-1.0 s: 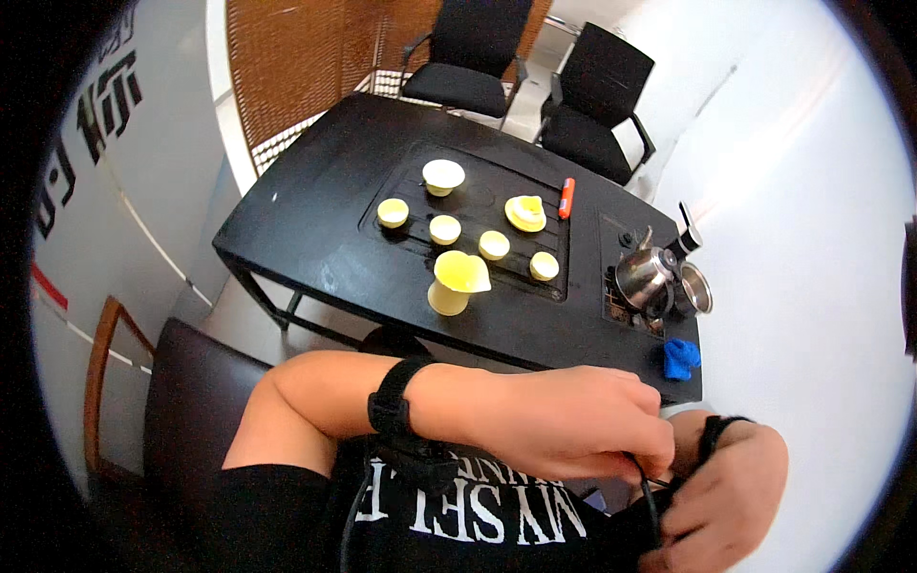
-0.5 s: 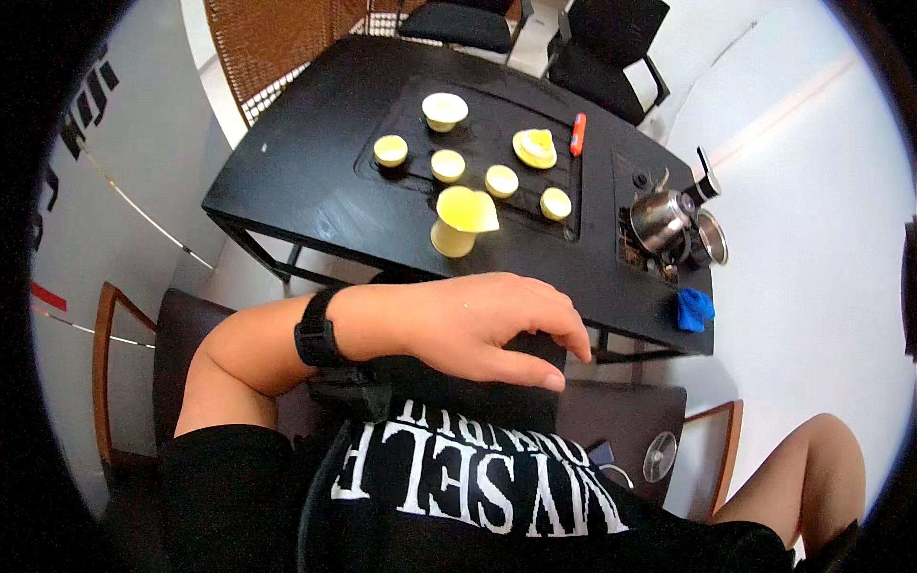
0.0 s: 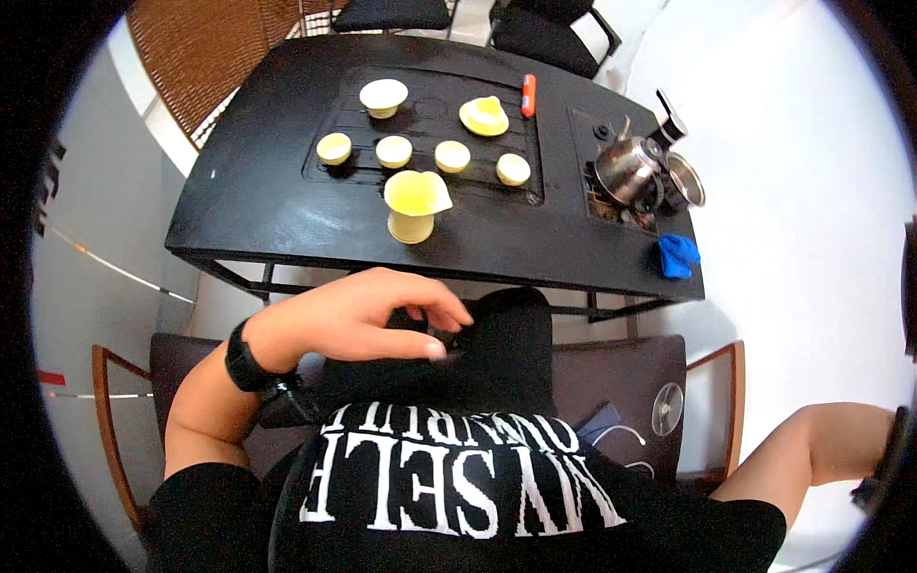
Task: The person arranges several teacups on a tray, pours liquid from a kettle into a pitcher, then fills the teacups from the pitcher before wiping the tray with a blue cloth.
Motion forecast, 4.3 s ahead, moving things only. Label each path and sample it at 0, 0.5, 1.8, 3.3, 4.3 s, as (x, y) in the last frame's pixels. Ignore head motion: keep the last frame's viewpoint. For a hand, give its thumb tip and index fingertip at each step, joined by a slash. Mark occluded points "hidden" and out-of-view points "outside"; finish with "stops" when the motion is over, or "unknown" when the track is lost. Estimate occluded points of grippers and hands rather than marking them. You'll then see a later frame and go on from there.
blue cloth: (678, 255) (678, 255) (678, 255) (555, 160) (602, 233)
left hand: (440, 355)/(462, 324) (475, 337)/(485, 316) (304, 185)/(306, 198) (317, 195)/(317, 207) (307, 190)/(306, 202)
right hand: (669, 524)/(619, 521) (684, 539)/(633, 535) (638, 233)/(646, 230) (554, 171)/(560, 149) (601, 249)/(608, 225)

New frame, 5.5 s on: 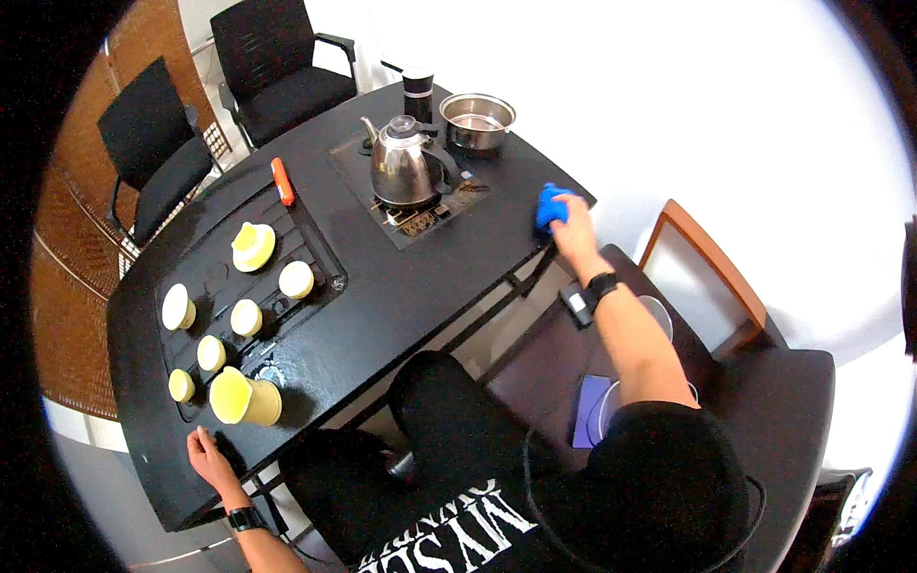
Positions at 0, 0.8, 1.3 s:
blue cloth: (552, 208) (377, 338) (336, 337)
left hand: (199, 428)/(207, 436) (258, 414)/(201, 392) (260, 412)/(196, 395)
right hand: (556, 222)/(556, 201) (398, 361)/(372, 328) (353, 354)/(329, 322)

